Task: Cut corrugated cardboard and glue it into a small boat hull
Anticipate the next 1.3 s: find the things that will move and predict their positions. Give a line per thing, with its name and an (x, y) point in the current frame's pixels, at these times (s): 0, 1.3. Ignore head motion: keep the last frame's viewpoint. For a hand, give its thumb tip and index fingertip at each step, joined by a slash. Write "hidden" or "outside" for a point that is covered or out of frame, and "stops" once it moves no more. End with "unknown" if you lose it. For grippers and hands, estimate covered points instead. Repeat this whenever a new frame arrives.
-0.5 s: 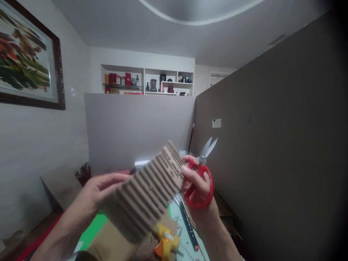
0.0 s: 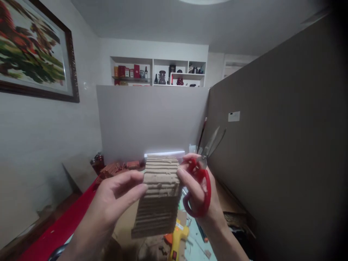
corrugated cardboard strip: (158, 194) (151, 186)
red-handled scissors: (201, 170) (182, 185)
left hand: (150, 182)/(153, 177) (144, 184)/(144, 199)
right hand: (180, 167)/(183, 162) (159, 186)/(167, 166)

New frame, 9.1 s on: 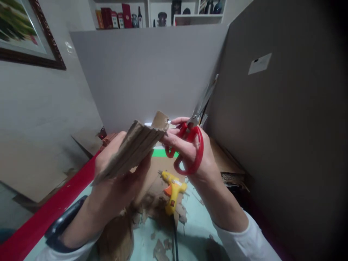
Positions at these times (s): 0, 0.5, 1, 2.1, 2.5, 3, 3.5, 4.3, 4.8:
corrugated cardboard strip: (133, 147) (150, 154) (123, 138) (130, 160) (128, 162) (130, 167) (129, 163) (136, 161) (134, 159)
red-handled scissors: (191, 130) (189, 131) (202, 127) (185, 137) (184, 138) (186, 136) (202, 130) (201, 128) (192, 133)
right hand: (160, 134)/(175, 123) (165, 138)/(174, 128) (169, 129)/(184, 121) (151, 148)/(161, 125) (151, 147)/(160, 130) (156, 139)/(168, 131) (165, 136)/(176, 124) (173, 127)/(184, 124) (162, 137)/(169, 122)

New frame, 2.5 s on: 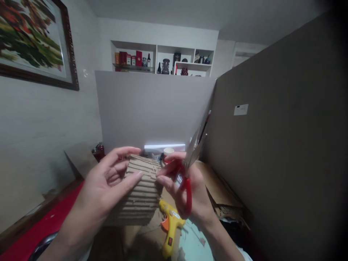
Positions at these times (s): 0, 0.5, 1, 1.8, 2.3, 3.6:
red-handled scissors: (186, 170) (188, 169) (201, 166) (200, 162) (193, 167) (193, 170)
left hand: (147, 167)/(139, 153) (147, 167)/(141, 156) (142, 166)/(135, 156) (144, 169)/(139, 159) (141, 167)/(141, 155) (139, 164)/(134, 150)
right hand: (158, 177)/(166, 162) (163, 170)/(173, 163) (170, 167)/(180, 158) (177, 159)/(186, 157) (168, 169)/(173, 154) (159, 179)/(170, 163)

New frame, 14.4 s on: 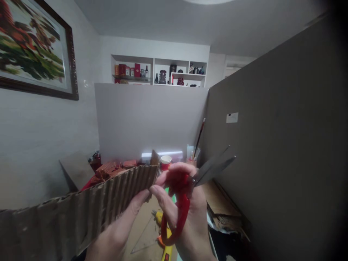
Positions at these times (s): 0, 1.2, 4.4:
corrugated cardboard strip: (92, 210) (109, 184) (89, 179)
red-handled scissors: (188, 186) (195, 184) (158, 192)
left hand: (130, 214)/(143, 191) (133, 195)/(137, 184) (124, 194)/(118, 181)
right hand: (157, 185)/(168, 175) (162, 183)/(172, 178) (166, 198)/(144, 223)

